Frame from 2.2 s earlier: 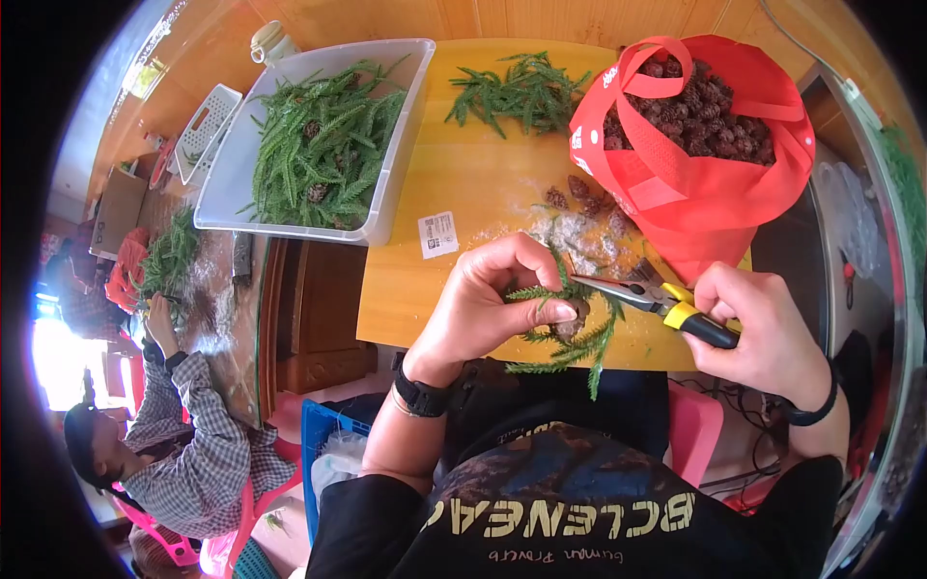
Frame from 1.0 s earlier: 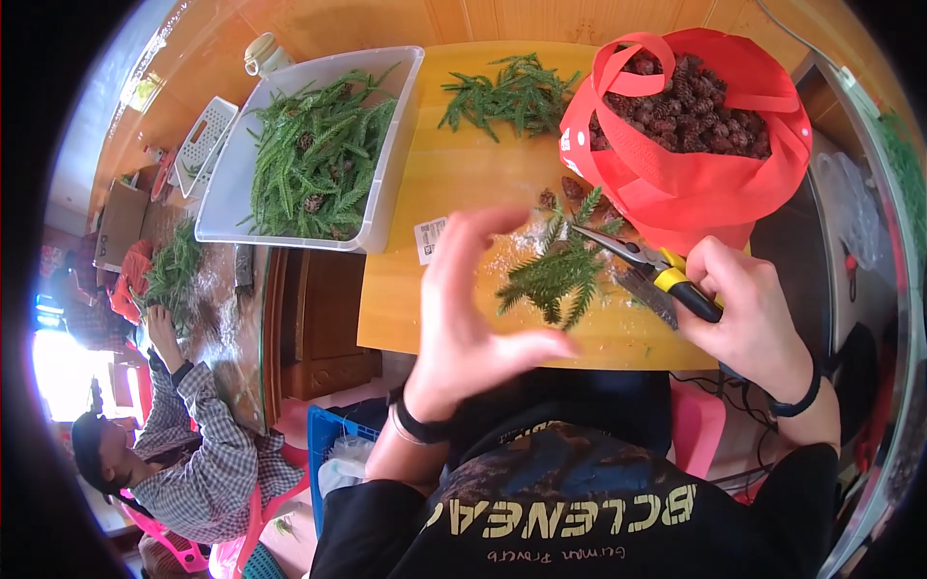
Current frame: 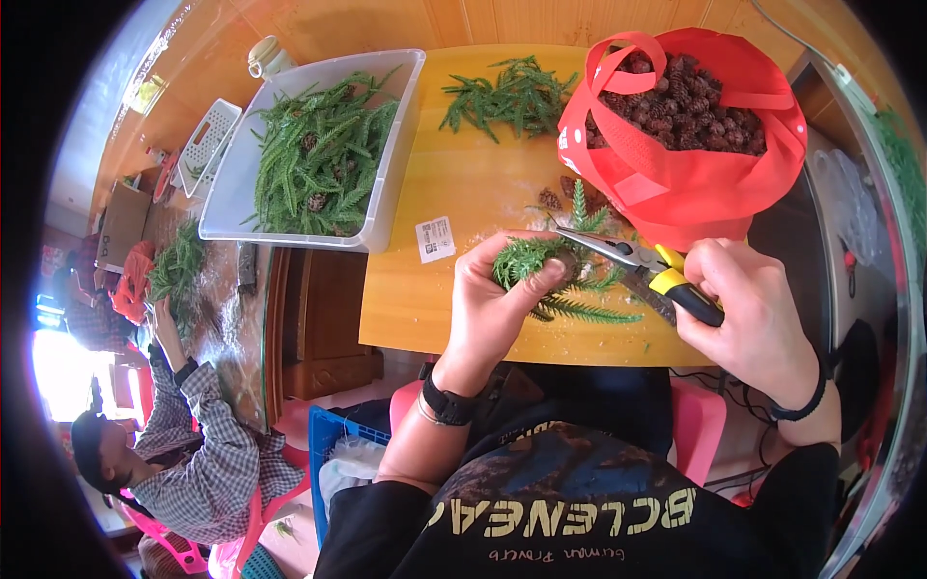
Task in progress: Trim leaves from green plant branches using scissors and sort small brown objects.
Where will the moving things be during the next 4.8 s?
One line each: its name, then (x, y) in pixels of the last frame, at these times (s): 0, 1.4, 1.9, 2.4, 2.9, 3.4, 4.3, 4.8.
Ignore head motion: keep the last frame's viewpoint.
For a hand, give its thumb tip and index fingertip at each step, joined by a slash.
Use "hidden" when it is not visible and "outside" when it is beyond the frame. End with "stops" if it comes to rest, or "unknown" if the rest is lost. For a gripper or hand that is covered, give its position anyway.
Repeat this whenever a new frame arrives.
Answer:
green pine sprig with pine cone: (553, 271) (578, 303) (570, 303) (564, 307) (569, 311) (570, 323) (582, 315) (567, 321)
left hand: (560, 266)/(552, 240) (582, 310)/(580, 289) (575, 306)/(575, 281) (576, 313)/(573, 291) (580, 320)/(576, 301) (574, 338)/(583, 309) (577, 329)/(591, 290) (578, 325)/(583, 309)
right hand: (691, 299)/(707, 281) (614, 307)/(620, 276) (619, 289)/(617, 270) (609, 295)/(608, 274) (628, 299)/(629, 289) (634, 313)/(629, 274) (644, 289)/(638, 272) (633, 318)/(637, 297)

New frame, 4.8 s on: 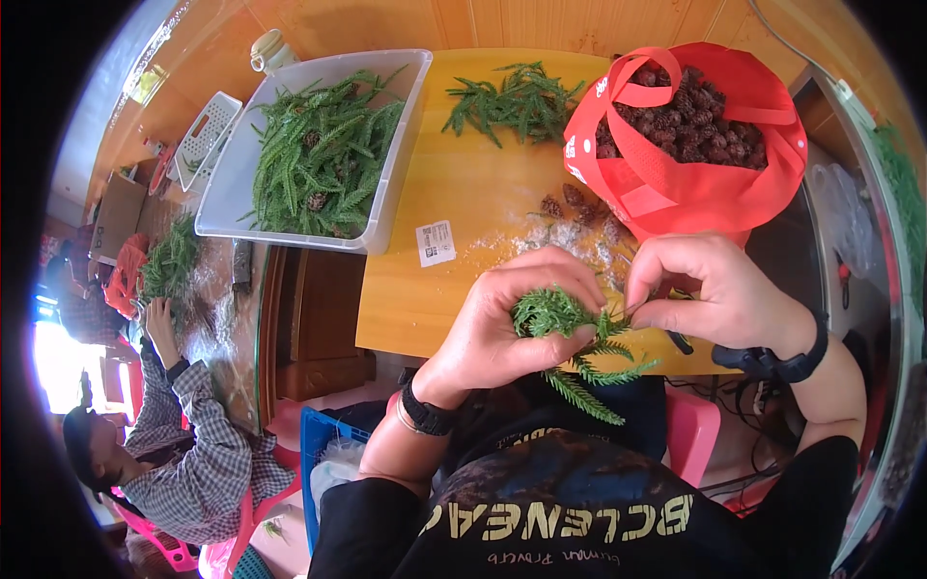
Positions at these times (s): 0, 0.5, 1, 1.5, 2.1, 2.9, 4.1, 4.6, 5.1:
green pine sprig with pine cone: (574, 330) (571, 329) (581, 339) (571, 340) (588, 331) (580, 326) (572, 357) (580, 325) (569, 376)
left hand: (585, 334)/(590, 319) (585, 332)/(580, 310) (588, 348)/(595, 309) (586, 351)/(589, 323) (587, 334)/(597, 300) (585, 330)/(593, 295) (587, 362)/(589, 331) (586, 326)/(588, 295) (583, 363)/(599, 336)
right hand: (638, 329)/(642, 308) (618, 313)/(617, 287) (630, 319)/(634, 303) (635, 337)/(619, 297) (633, 305)/(631, 290) (634, 319)/(633, 284) (647, 322)/(657, 321) (633, 314)/(632, 282) (647, 339)/(650, 347)

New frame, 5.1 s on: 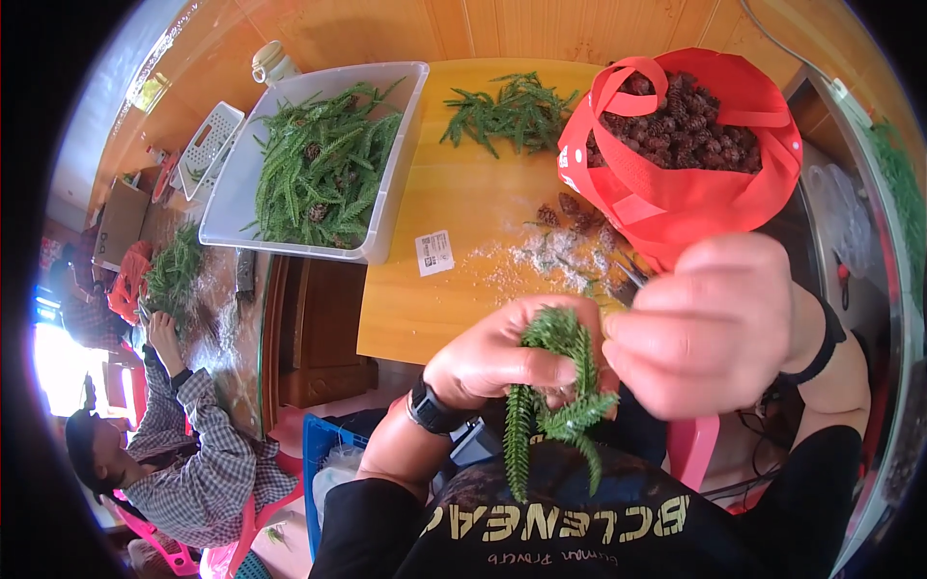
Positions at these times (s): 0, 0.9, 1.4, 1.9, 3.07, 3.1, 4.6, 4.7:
green pine sprig with pine cone: (558, 381) (571, 326) (568, 328) (567, 302) (553, 308) stops
left hand: (572, 368)/(588, 341) (573, 323)/(583, 298) (581, 326)/(578, 311) (580, 315)/(571, 276) (551, 306)/(553, 276) (551, 308)/(552, 278) (565, 306)/(556, 281) (565, 306)/(559, 282)
right hand: (634, 343)/(635, 351) (628, 300)/(633, 290) (646, 296)/(640, 267) (663, 344)/(670, 286) (693, 353)/(702, 343) (692, 356)/(702, 345) (691, 346)/(707, 339) (691, 344)/(708, 339)

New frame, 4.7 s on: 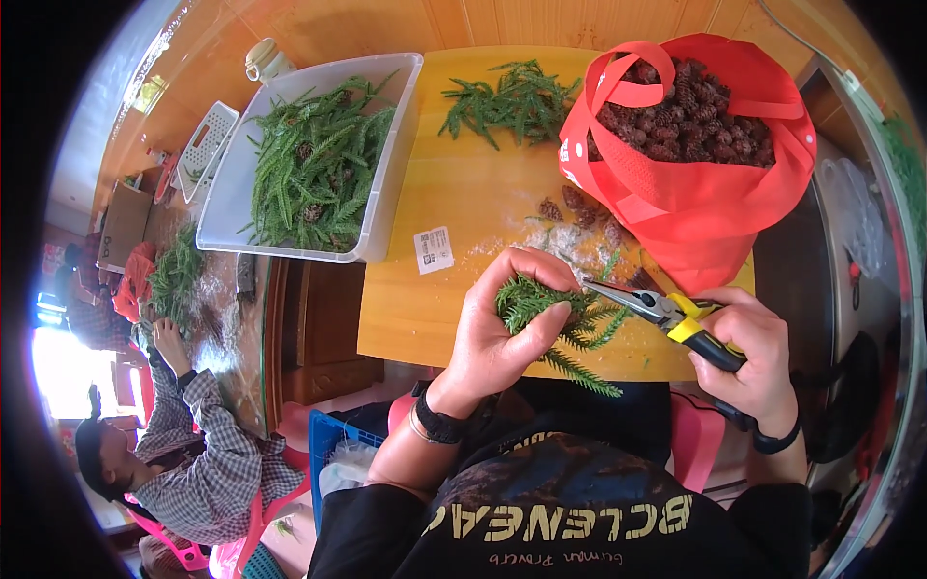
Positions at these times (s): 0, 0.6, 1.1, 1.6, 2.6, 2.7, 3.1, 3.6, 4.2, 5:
green pine sprig with pine cone: (556, 316) (557, 324) (556, 351) (540, 364) (543, 318) stops
yellow and black needle-nose pliers: (676, 317) (682, 336) (684, 366) (680, 397) (677, 322) (673, 315) (668, 315) stops
left hand: (565, 314)/(560, 287) (572, 327)/(564, 294) (578, 356)/(578, 325) (558, 383)/(563, 357) (556, 321)/(557, 293) (558, 321)/(559, 290) (566, 324)/(557, 295) (562, 320)/(557, 298) (565, 317)/(555, 298) (570, 315)/(559, 300)
right hand: (700, 353)/(717, 349) (713, 365)/(724, 358) (725, 357)/(696, 376) (741, 407)/(711, 442) (690, 380)/(689, 348) (688, 371)/(692, 337) (684, 355)/(690, 330) (685, 353)/(692, 332) (687, 351)/(700, 330) (691, 350)/(705, 332)

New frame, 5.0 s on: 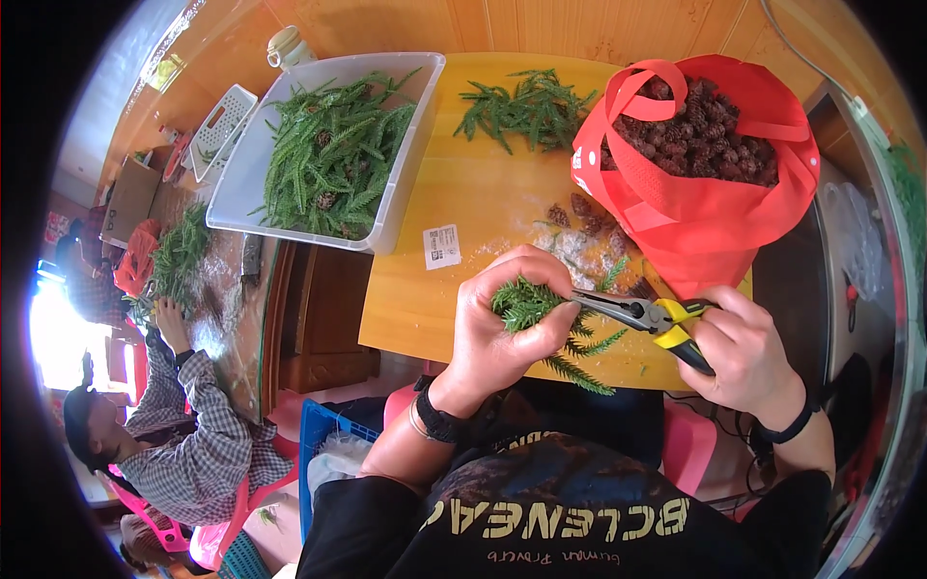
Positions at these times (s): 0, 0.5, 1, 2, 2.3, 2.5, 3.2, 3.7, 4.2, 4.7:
green pine sprig with pine cone: (550, 313) (555, 318) (554, 353) (551, 378) (555, 377) (554, 354) (560, 338) (563, 340) (560, 356) (557, 373)
yellow and black needle-nose pliers: (665, 320) (667, 314) (676, 318) (676, 333) (681, 341) (686, 321) (685, 321) (682, 330) (688, 325) (686, 322)
left hand: (574, 312)/(564, 298) (574, 318)/(568, 298) (563, 352)/(573, 334) (566, 362)/(570, 367) (570, 363)/(577, 359) (569, 346)/(575, 338) (577, 342)/(577, 314) (584, 339)/(584, 322) (575, 340)/(584, 323) (575, 351)/(576, 348)
right hand: (688, 357)/(701, 340) (681, 362)/(679, 338) (705, 345)/(718, 316) (709, 344)/(736, 324) (720, 358)/(733, 336) (711, 348)/(723, 334) (709, 352)/(719, 333) (704, 362)/(718, 343) (711, 353)/(723, 335) (720, 336)/(739, 320)

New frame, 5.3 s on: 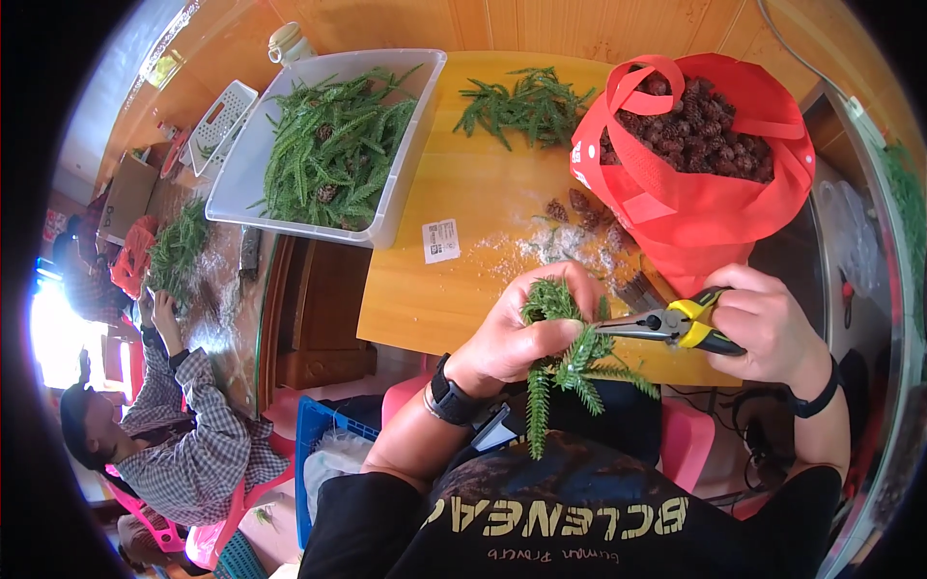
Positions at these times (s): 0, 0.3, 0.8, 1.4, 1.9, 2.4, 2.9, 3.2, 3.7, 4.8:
green pine sprig with pine cone: (562, 347) (566, 331) (569, 328) (566, 324) (565, 324) (568, 316) (569, 316) (568, 310) (551, 280) (552, 292)
yellow and black needle-nose pliers: (682, 324) (681, 323) (688, 322) (689, 314) (685, 321) (676, 319) (678, 318) (678, 311) (699, 301) (691, 313)
left hand: (581, 334)/(576, 320) (584, 327)/(575, 307) (592, 330)/(584, 308) (585, 332)/(583, 307) (581, 326)/(583, 307) (577, 308)/(580, 293) (579, 314)/(582, 292) (578, 331)/(584, 285) (541, 267)/(545, 245) (522, 275)/(546, 250)
right hand: (714, 345)/(726, 328) (709, 348)/(719, 332) (717, 346)/(724, 333) (719, 343)/(727, 326) (711, 352)/(728, 337) (695, 360)/(713, 346) (699, 350)/(712, 341) (702, 347)/(723, 339) (713, 338)/(721, 326) (701, 347)/(714, 330)

